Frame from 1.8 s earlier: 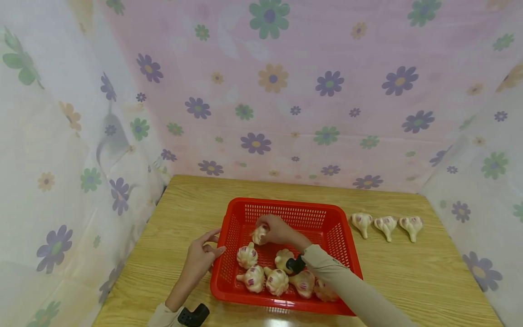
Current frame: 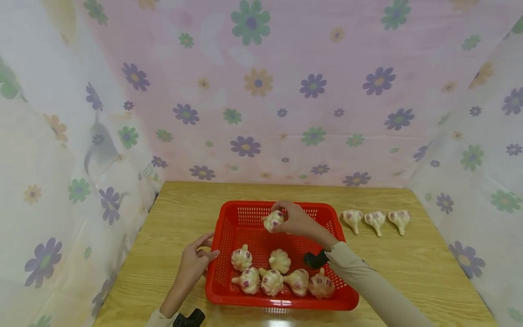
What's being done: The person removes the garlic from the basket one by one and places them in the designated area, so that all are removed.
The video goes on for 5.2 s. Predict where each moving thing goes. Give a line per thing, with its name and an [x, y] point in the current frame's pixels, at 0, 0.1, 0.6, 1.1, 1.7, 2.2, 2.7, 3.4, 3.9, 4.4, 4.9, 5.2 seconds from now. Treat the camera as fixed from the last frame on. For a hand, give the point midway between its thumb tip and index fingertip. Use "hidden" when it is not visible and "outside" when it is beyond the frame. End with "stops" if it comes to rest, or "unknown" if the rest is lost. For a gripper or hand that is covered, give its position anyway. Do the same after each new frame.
white garlic bulb with purple marks: [274, 221] [278, 219] [296, 211] [318, 210] [351, 205] [379, 203] [403, 207] [425, 212] [429, 217] [424, 221] stops
right hand: [275, 222] [278, 220] [298, 211] [321, 208] [355, 201] [386, 200] [410, 202] [430, 207] [437, 213] [432, 218] stops

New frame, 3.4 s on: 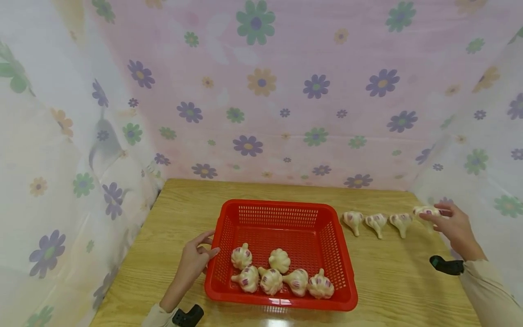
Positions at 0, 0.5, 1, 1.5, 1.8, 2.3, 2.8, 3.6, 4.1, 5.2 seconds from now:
white garlic bulb with purple marks: [426, 214] [430, 220] [425, 224] [423, 225] stops
right hand: [432, 211] [439, 216] [434, 221] [434, 222] [436, 220] [429, 209] [406, 200] [356, 201] [326, 211] [272, 237]

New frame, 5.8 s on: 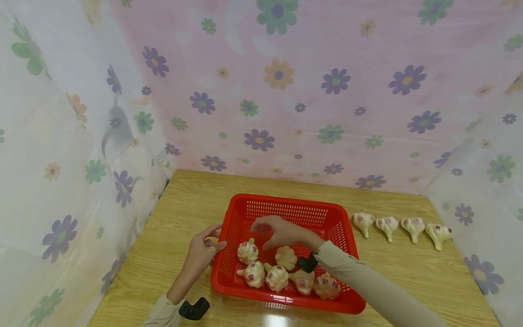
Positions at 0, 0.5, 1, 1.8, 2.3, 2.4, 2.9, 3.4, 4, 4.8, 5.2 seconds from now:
white garlic bulb with purple marks: [248, 253] [247, 253] [244, 254] [245, 247] [253, 235] [255, 234] [267, 230] [295, 225] [327, 222] [364, 223] [377, 232]
right hand: [260, 243] [252, 254] [246, 255] [246, 250] [252, 237] [254, 235] [267, 229] [298, 223] [334, 217] [373, 215] [387, 221]

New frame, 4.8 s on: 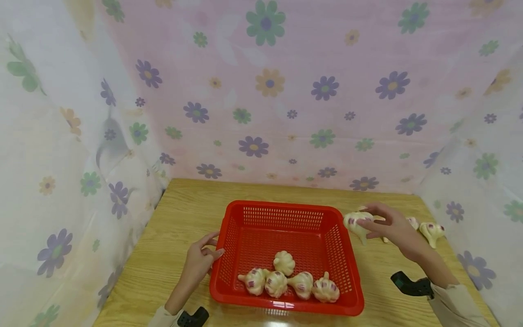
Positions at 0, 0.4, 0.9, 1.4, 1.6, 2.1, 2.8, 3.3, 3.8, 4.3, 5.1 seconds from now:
white garlic bulb with purple marks: [358, 223] [371, 230] [374, 240] [374, 245] [374, 247] [371, 251] stops
right hand: [366, 215] [381, 221] [383, 231] [382, 237] [380, 239] [377, 244] [377, 248] [378, 247] [381, 241] [379, 232] [343, 227]

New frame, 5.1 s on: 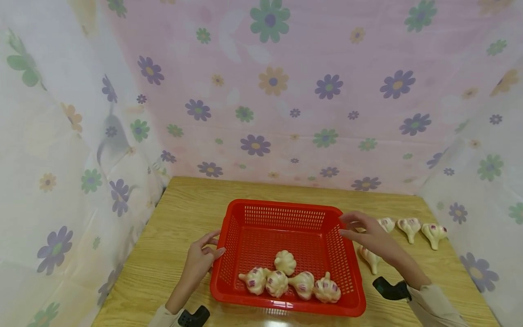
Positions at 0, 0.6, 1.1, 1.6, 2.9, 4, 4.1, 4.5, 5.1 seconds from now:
white garlic bulb with purple marks: [285, 263] [285, 263] [285, 263] [285, 263] [281, 261] [292, 243] [295, 242] [309, 237] [334, 229]
right hand: [345, 228] [321, 234] [308, 242] [294, 248] [279, 259] [292, 240] [294, 239] [309, 233] [335, 221]

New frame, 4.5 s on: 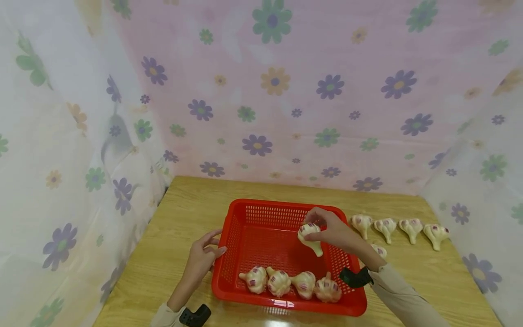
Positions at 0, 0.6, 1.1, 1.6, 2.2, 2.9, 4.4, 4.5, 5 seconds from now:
white garlic bulb with purple marks: [310, 236] [335, 228] [356, 229] [372, 229] [389, 231] [399, 243] [402, 257] stops
right hand: [309, 232] [336, 220] [356, 221] [375, 223] [392, 228] [402, 236] [404, 250] stops

